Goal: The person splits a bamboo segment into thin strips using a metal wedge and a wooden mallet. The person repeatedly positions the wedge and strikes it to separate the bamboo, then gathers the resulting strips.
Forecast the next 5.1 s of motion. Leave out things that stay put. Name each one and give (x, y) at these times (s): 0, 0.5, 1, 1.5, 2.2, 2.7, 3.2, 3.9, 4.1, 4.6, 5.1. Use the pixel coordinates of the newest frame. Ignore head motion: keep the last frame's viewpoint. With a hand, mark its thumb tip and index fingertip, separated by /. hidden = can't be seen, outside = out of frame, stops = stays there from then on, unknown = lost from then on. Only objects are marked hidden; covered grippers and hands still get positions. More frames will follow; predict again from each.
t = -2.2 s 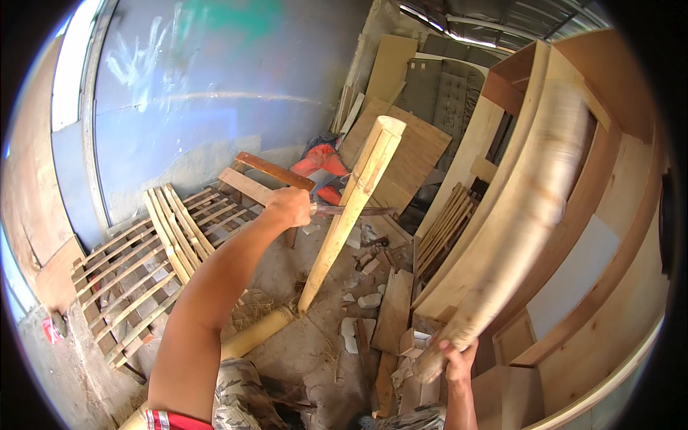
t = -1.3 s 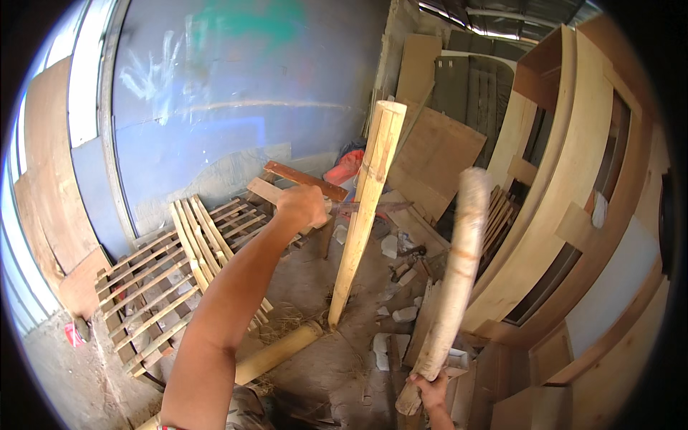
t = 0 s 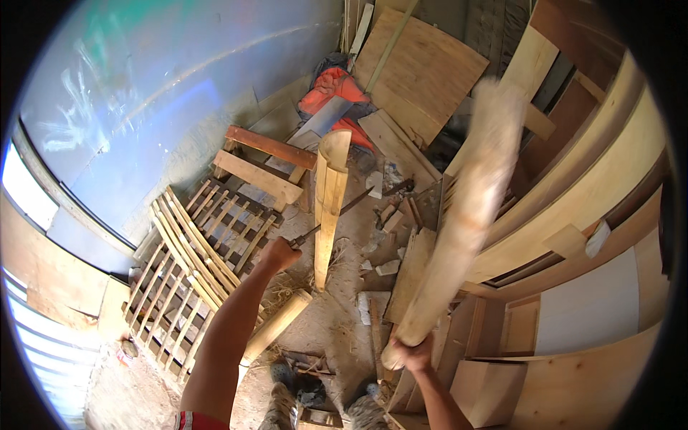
thick wooden club: (464, 226) (501, 193) (455, 201) (426, 218) (510, 229) (516, 219) (518, 187) (371, 273) (431, 220) (392, 247) (385, 271)
metal splitting knife: (328, 220) (329, 221) (323, 222) (318, 214) (336, 221) (327, 218) (324, 230) (308, 232) (311, 228) (304, 237) (311, 245)
wide bamboo half segment: (328, 210) (329, 207) (325, 208) (320, 201) (351, 202) (326, 199) (327, 204) (320, 199) (311, 198) (313, 199) (333, 203)
left hand: (299, 252)/(286, 255) (298, 258)/(287, 260) (291, 254)/(285, 255) (284, 241)/(279, 241) (312, 242)/(312, 236) (284, 246)/(282, 242) (287, 254)/(284, 253) (288, 243)/(287, 238) (281, 253)/(281, 249) (287, 253)/(286, 250) (299, 259)/(298, 257)
right hand: (388, 346)/(402, 326) (425, 323)/(435, 304) (417, 323)/(425, 308) (409, 328)/(416, 313) (428, 310)/(437, 297) (427, 288)/(436, 273) (434, 272)/(447, 259) (384, 321)/(393, 315) (419, 296)/(424, 291) (399, 308)/(403, 305) (391, 325)/(398, 321)

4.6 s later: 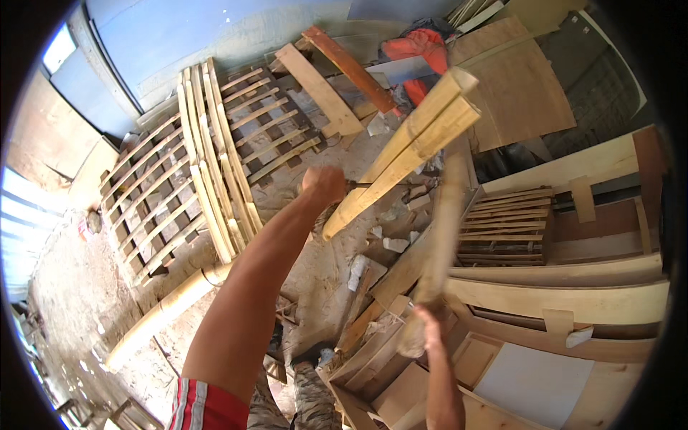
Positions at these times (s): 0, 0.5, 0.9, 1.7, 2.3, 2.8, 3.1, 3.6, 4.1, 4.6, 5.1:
thick wooden club: (443, 245) (419, 261) (405, 275) (440, 260) (498, 246) (465, 247) (404, 264) (492, 265) (388, 265) (438, 270) (377, 278)
metal splitting knife: (363, 185) (364, 196) (374, 209) (358, 210) (350, 214) (352, 212) (359, 212) (360, 204) (357, 216) (368, 219) (352, 225)
wide bamboo half segment: (396, 153) (411, 168) (426, 181) (407, 172) (411, 164) (415, 164) (418, 170) (393, 151) (393, 168) (409, 171) (409, 179)
left hand: (337, 193)/(334, 187) (344, 204)/(341, 201) (354, 212)/(352, 209) (344, 215)/(344, 211) (337, 222)/(338, 217) (338, 217)/(338, 214) (344, 214)/(344, 209) (333, 211)/(331, 205) (335, 212)/(333, 204) (339, 224)/(336, 218) (337, 222)/(334, 217)
right hand: (421, 308)/(421, 304) (402, 319)/(404, 314) (393, 322)/(396, 316) (414, 301)/(417, 298) (448, 294)/(448, 287) (424, 302)/(430, 297) (383, 303)/(386, 298) (408, 281)/(409, 276) (359, 304)/(364, 300) (387, 309)/(403, 301) (352, 309)/(358, 304)

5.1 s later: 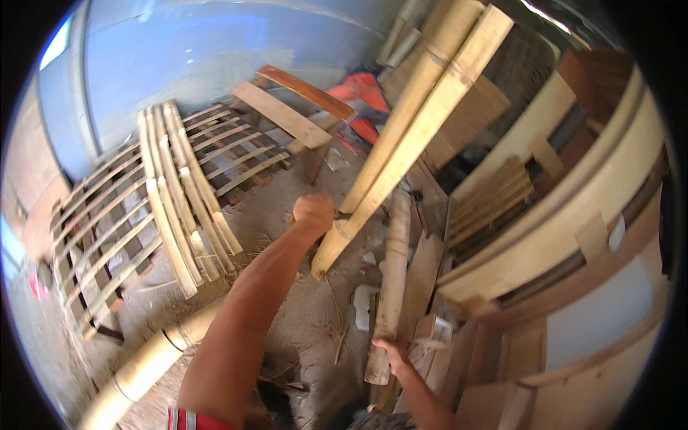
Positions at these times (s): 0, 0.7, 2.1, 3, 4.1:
thick wooden club: (392, 285) (383, 309) (387, 279) (458, 283) (498, 273)
metal splitting knife: (344, 216) (333, 221) (353, 216) (344, 226) (366, 254)
wide bamboo half segment: (392, 134) (368, 136) (387, 146) (370, 145) (422, 185)
left hand: (325, 217)/(320, 214) (308, 226)/(305, 222) (330, 218)/(327, 215) (313, 223)/(308, 215) (327, 263)/(319, 258)
right hand: (378, 334)/(380, 331) (370, 339)/(367, 340) (391, 309)/(401, 303) (424, 339)/(427, 332) (439, 338)/(449, 327)

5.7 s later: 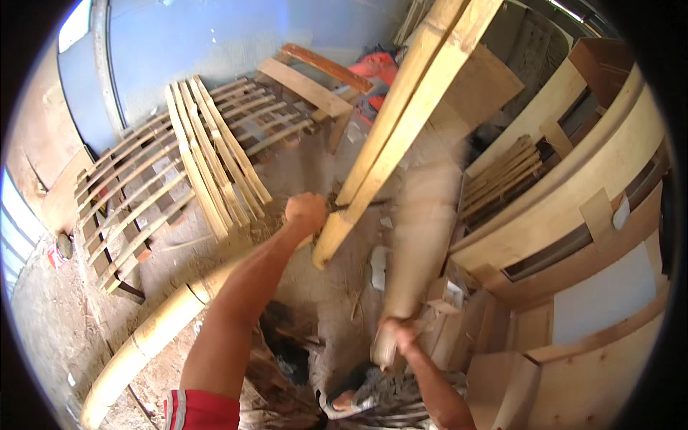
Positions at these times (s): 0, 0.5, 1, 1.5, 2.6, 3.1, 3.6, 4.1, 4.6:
thick wooden club: (417, 258) (530, 240) (557, 201) (521, 196) (411, 286) (397, 286) (550, 225) (491, 223) (406, 272)
metal splitting knife: (349, 205) (352, 207) (355, 216) (355, 214) (347, 219) (348, 223) (349, 225) (340, 225) (339, 225)
wide bamboo half segment: (385, 124) (390, 123) (403, 131) (396, 124) (390, 122) (395, 128) (406, 124) (381, 120) (381, 125)
left hand: (322, 216)/(317, 211) (324, 210)/(318, 206) (328, 229)/(324, 227) (324, 224)/(320, 220) (325, 231)/(320, 229) (328, 228)/(327, 227) (330, 231)/(329, 232) (323, 229)/(321, 227) (323, 237)/(319, 236)
right hand: (413, 300)/(429, 285) (435, 265)/(448, 254) (484, 240)/(486, 229) (461, 278)/(469, 267) (399, 323)/(397, 323) (389, 320)/(401, 312) (462, 269)/(468, 262) (443, 289)/(450, 282) (392, 321)/(397, 318)

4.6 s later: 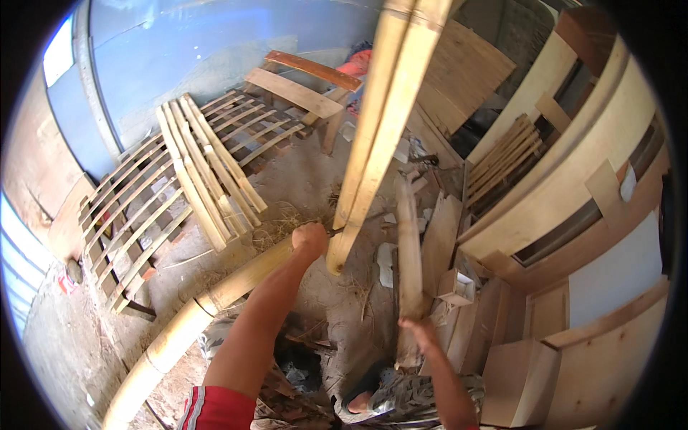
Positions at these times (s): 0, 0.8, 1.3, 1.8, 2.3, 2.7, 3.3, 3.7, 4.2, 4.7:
thick wooden club: (410, 271) (480, 233) (393, 283) (375, 313) (377, 302) stops
metal splitting knife: (338, 230) (345, 237) (340, 237) (352, 249) (369, 271) (373, 270) (371, 268) (359, 277) (354, 273) (352, 258)
wide bamboo half segment: (369, 124) (396, 121) (369, 117) (375, 124) (376, 107) (404, 109) (401, 143) (403, 147) (387, 143) (361, 140)
thin bamboo strip: hidden hidden hidden (408, 130) (416, 108) (443, 120) (450, 144) (459, 139) (436, 138) (438, 249)
left hand: (323, 243)/(319, 243) (329, 248)/(327, 248) (323, 246)/(320, 245) (353, 262)/(342, 267) (359, 250)/(364, 267) (361, 249)/(360, 266) (380, 130)/(381, 141) (378, 127)/(389, 146) (359, 119)/(378, 131) (339, 112)/(362, 120)
right hand: (401, 322)/(406, 318) (439, 294)/(446, 289) (380, 330)/(389, 333) (370, 346)/(383, 350) (376, 267)/(365, 276) (361, 272)/(356, 281) (354, 270)/(357, 280) (343, 287)/(347, 289) (338, 287)/(343, 287) (341, 279)/(344, 284)

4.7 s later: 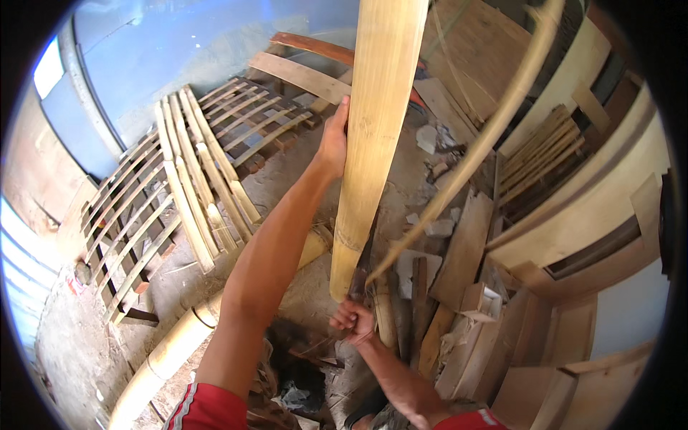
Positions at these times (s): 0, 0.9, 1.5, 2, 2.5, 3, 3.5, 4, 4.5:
metal splitting knife: (360, 279) (347, 345) (341, 337) (343, 343) stops
wide bamboo half segment: (374, 134) (212, 147) (169, 235) (169, 249) (158, 251) (128, 247) (109, 253) (109, 241) (108, 234)
thin bamboo strip: (482, 145) (482, 145) (482, 145) (444, 277) (441, 275) (439, 273) (314, 178) (213, 146) (224, 139)
left hand: (343, 98)/(374, 108) (177, 156)/(210, 138) (119, 215)/(145, 196) (111, 209)/(133, 199) (98, 206)/(122, 194) (87, 240)/(110, 217) (84, 267)/(103, 238) (91, 258)/(107, 232) (89, 248)/(107, 224)
right hand: (347, 300)/(351, 304) (344, 365)/(347, 373) (351, 359)/(355, 360) (350, 327)/(349, 325) (364, 324)/(365, 323) (384, 316)/(380, 320) (346, 292)/(343, 300) (270, 192)/(284, 204) (286, 197)/(293, 196)

